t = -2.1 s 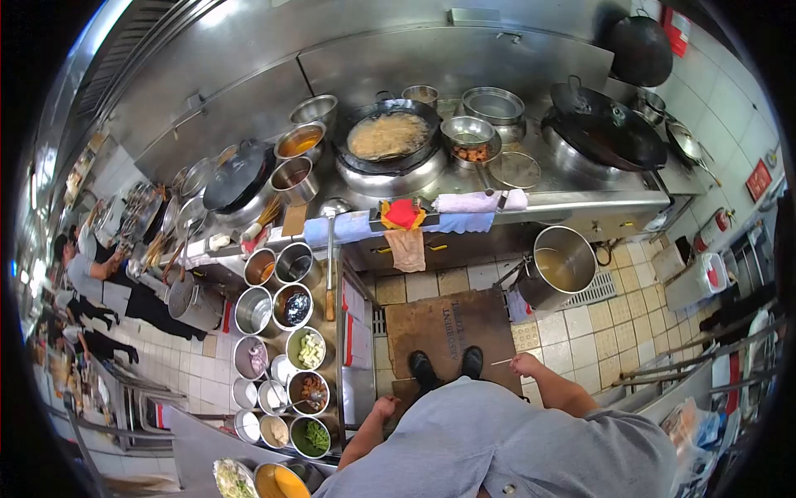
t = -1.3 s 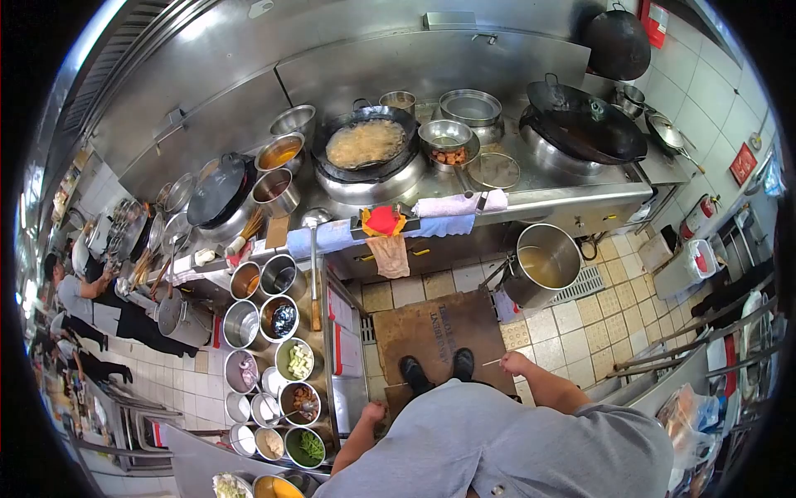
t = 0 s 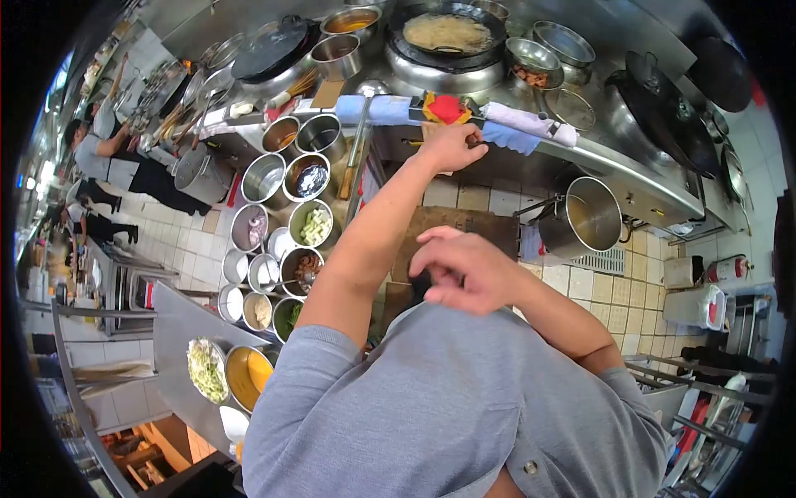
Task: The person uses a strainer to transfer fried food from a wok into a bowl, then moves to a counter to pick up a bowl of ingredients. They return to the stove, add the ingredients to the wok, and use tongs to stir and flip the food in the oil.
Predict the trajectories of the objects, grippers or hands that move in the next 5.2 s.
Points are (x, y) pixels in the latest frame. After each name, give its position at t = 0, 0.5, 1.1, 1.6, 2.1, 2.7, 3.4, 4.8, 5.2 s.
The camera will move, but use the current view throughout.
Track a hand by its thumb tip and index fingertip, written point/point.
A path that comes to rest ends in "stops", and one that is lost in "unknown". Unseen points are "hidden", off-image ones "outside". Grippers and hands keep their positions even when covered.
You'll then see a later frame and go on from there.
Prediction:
long-handled wire mesh strainer: (567, 111) (567, 111) (567, 111) (567, 111) (567, 111) (567, 111) (567, 111) (493, 10) (494, 14)
left hand: (486, 150)/(477, 140) (498, 167)/(490, 155) (455, 186)/(447, 178) (453, 195)/(446, 188) (451, 198)/(444, 192) (459, 195)/(451, 189) (465, 123)/(456, 125) (390, 199)/(391, 202) (395, 231)/(396, 235)
right hand: (433, 289)/(427, 265) (386, 297)/(385, 262) (384, 253)/(390, 238) (385, 222)/(394, 215) (376, 253)/(388, 242) (396, 195)/(400, 196) (521, 225)/(516, 234) (515, 40)/(515, 43) (526, 49)/(523, 50)

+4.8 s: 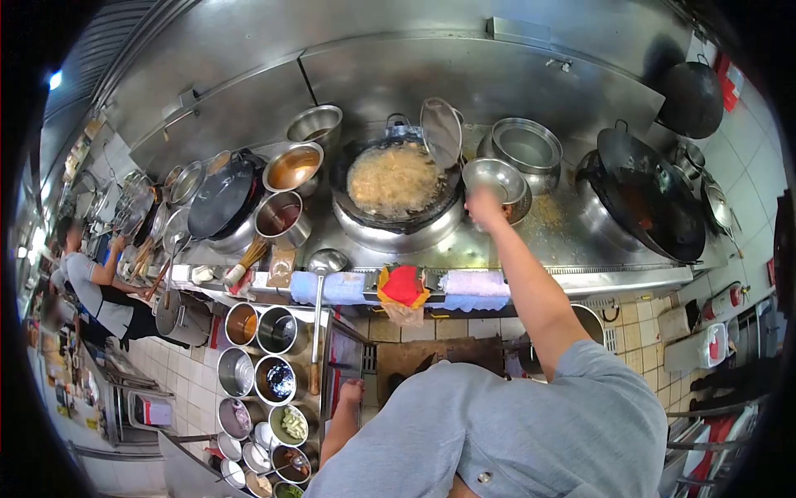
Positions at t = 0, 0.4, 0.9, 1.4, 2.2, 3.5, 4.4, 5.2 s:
long-handled wire mesh strainer: (443, 136) (444, 143) (423, 161) (404, 178) (391, 183) (450, 136) (416, 142) (437, 144)
left hand: (361, 380)/(362, 381) (371, 405)/(373, 408) (358, 396)/(359, 396) (359, 418)/(367, 418) (360, 406)/(361, 406) (360, 404)/(362, 405) (360, 405)/(359, 410) (368, 403)/(368, 404)
right hand: (471, 194)/(470, 195) (484, 206)/(480, 206) (469, 211)/(462, 209) (441, 220)/(440, 219) (436, 231)/(436, 230) (474, 197)/(474, 187) (458, 196)/(457, 192) (488, 218)/(485, 212)

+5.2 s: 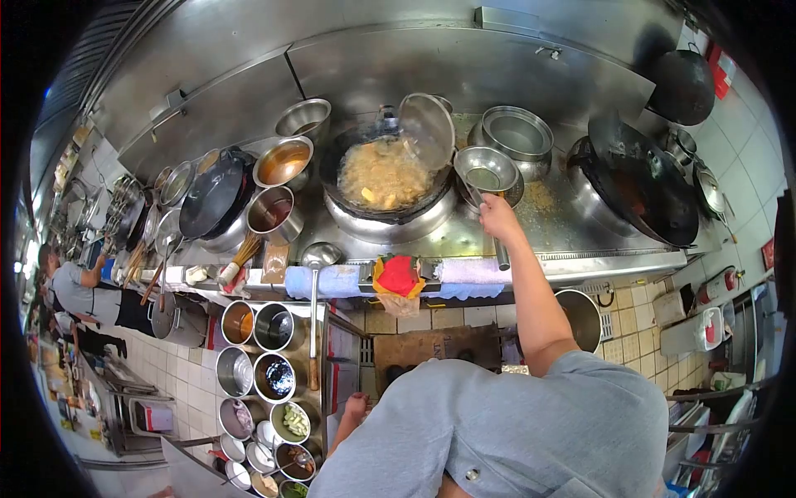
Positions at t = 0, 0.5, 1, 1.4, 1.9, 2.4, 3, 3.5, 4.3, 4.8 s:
long-handled wire mesh strainer: (428, 133) (414, 159) (418, 138) (427, 130) (403, 136) (531, 124) (422, 129) (533, 144) (428, 150) (409, 166)
left hand: (368, 396)/(368, 397) (363, 389)/(363, 388) (361, 402)/(363, 401) (362, 397)/(364, 397) (361, 396)/(363, 397) (353, 424)/(356, 427) (341, 380)/(343, 381) (366, 398)/(367, 400) (363, 389)/(364, 390) (365, 407)/(366, 406)
right hand: (482, 205)/(479, 199) (436, 212)/(436, 211) (456, 195)/(455, 191) (477, 184)/(475, 177) (465, 195)/(462, 190) (534, 156)/(531, 156) (469, 197)/(467, 189) (540, 220)/(537, 215) (455, 199)/(454, 205) (435, 216)/(432, 217)

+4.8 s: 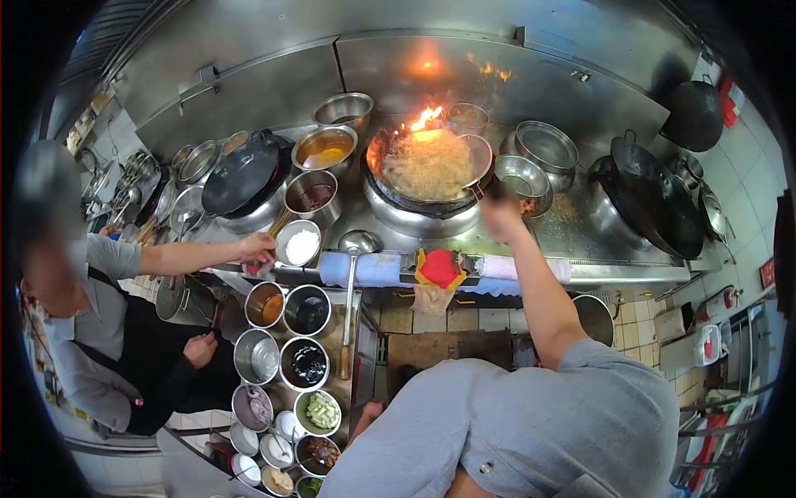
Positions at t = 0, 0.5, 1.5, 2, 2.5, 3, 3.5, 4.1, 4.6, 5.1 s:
long-handled wire mesh strainer: (469, 162) (454, 166) (485, 135) (484, 140) (450, 164) (453, 171) (470, 165) (550, 144) (564, 165) (564, 150)
left hand: (387, 401)/(387, 401) (381, 396)/(384, 395) (388, 376)/(389, 377) (385, 385)/(386, 386) (377, 410)/(381, 409) (379, 392)/(380, 395) (390, 403)/(391, 405) (390, 383)/(391, 385) (388, 369)/(389, 373) (391, 389)/(389, 394)
right hand: (489, 210)/(486, 210) (485, 213)/(486, 212) (522, 196)/(518, 192) (521, 192)/(516, 191) (503, 209)/(500, 210) (509, 213)/(507, 213) (528, 232)/(523, 229) (574, 223)/(569, 218) (576, 234)/(576, 228) (582, 228)/(581, 220)

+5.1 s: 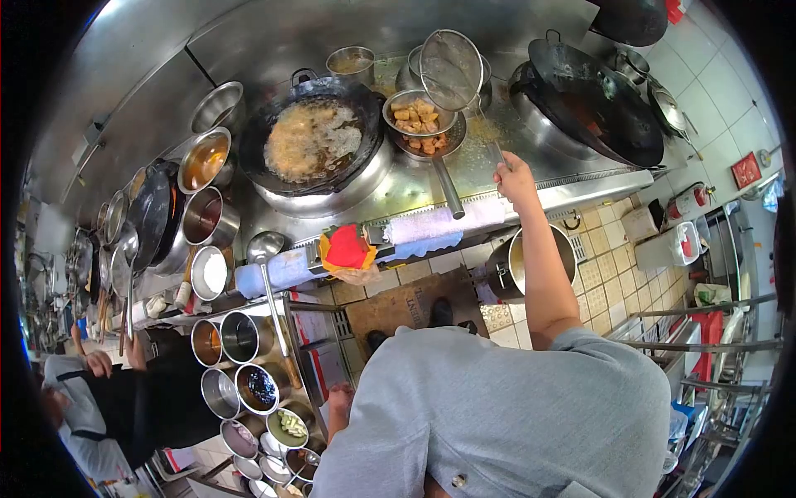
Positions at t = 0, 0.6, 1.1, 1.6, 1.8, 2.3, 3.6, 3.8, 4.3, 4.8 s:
long-handled wire mesh strainer: (453, 73) (352, 69) (304, 135) (291, 143) (299, 143) (431, 78) (354, 78) (345, 93) (307, 154) (304, 157)
left hand: (347, 381)/(346, 385) (339, 381)/(341, 382) (359, 410)/(362, 408) (348, 400)/(351, 400) (344, 384)/(348, 387) (347, 379)/(349, 381) (347, 399)/(350, 399) (353, 402)/(355, 401) (349, 410)/(351, 410) (351, 406)/(354, 408)
right hand: (498, 165)/(496, 154) (423, 123)/(422, 123) (377, 157)/(377, 161) (361, 177)/(363, 177) (368, 178)/(368, 176) (496, 158)/(491, 151) (435, 84)/(430, 81) (424, 101)/(419, 100) (402, 156)/(399, 159) (400, 162)/(396, 168)

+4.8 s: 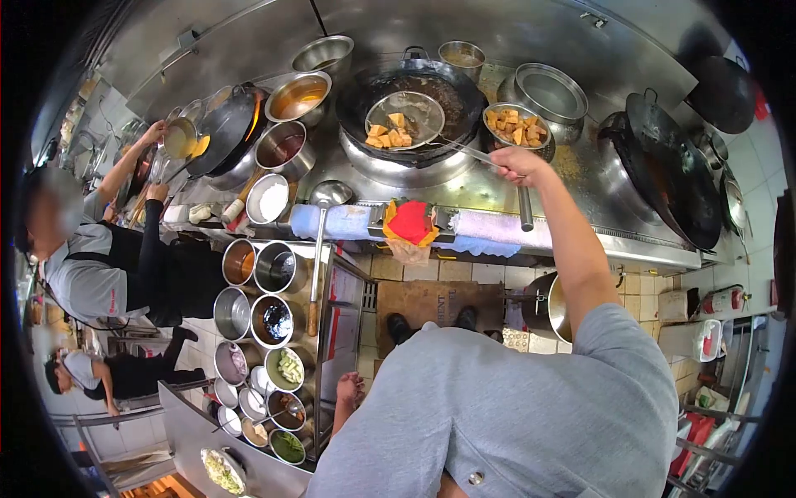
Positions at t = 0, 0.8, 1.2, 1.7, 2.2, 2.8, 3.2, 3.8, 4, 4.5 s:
long-handled wire mesh strainer: (407, 122) (390, 122) (406, 99) (537, 96) (598, 102) (641, 112) (634, 122) (614, 199) (617, 220) (616, 229)
left hand: (355, 371)/(357, 375) (350, 365)/(349, 364) (353, 370)/(357, 371) (353, 366)/(355, 372) (405, 314)/(404, 304) (468, 277)/(457, 265) (508, 246)/(509, 253) (519, 136)/(536, 154) (545, 143)/(555, 155) (552, 150)/(557, 158)
right hand: (492, 159)/(487, 163) (469, 167)/(462, 171) (476, 177)/(472, 178) (561, 184)/(557, 179) (613, 199)/(610, 192) (664, 219)/(665, 210) (638, 201)/(637, 195) (575, 246)/(580, 246) (575, 254)/(580, 254) (572, 260)/(576, 258)

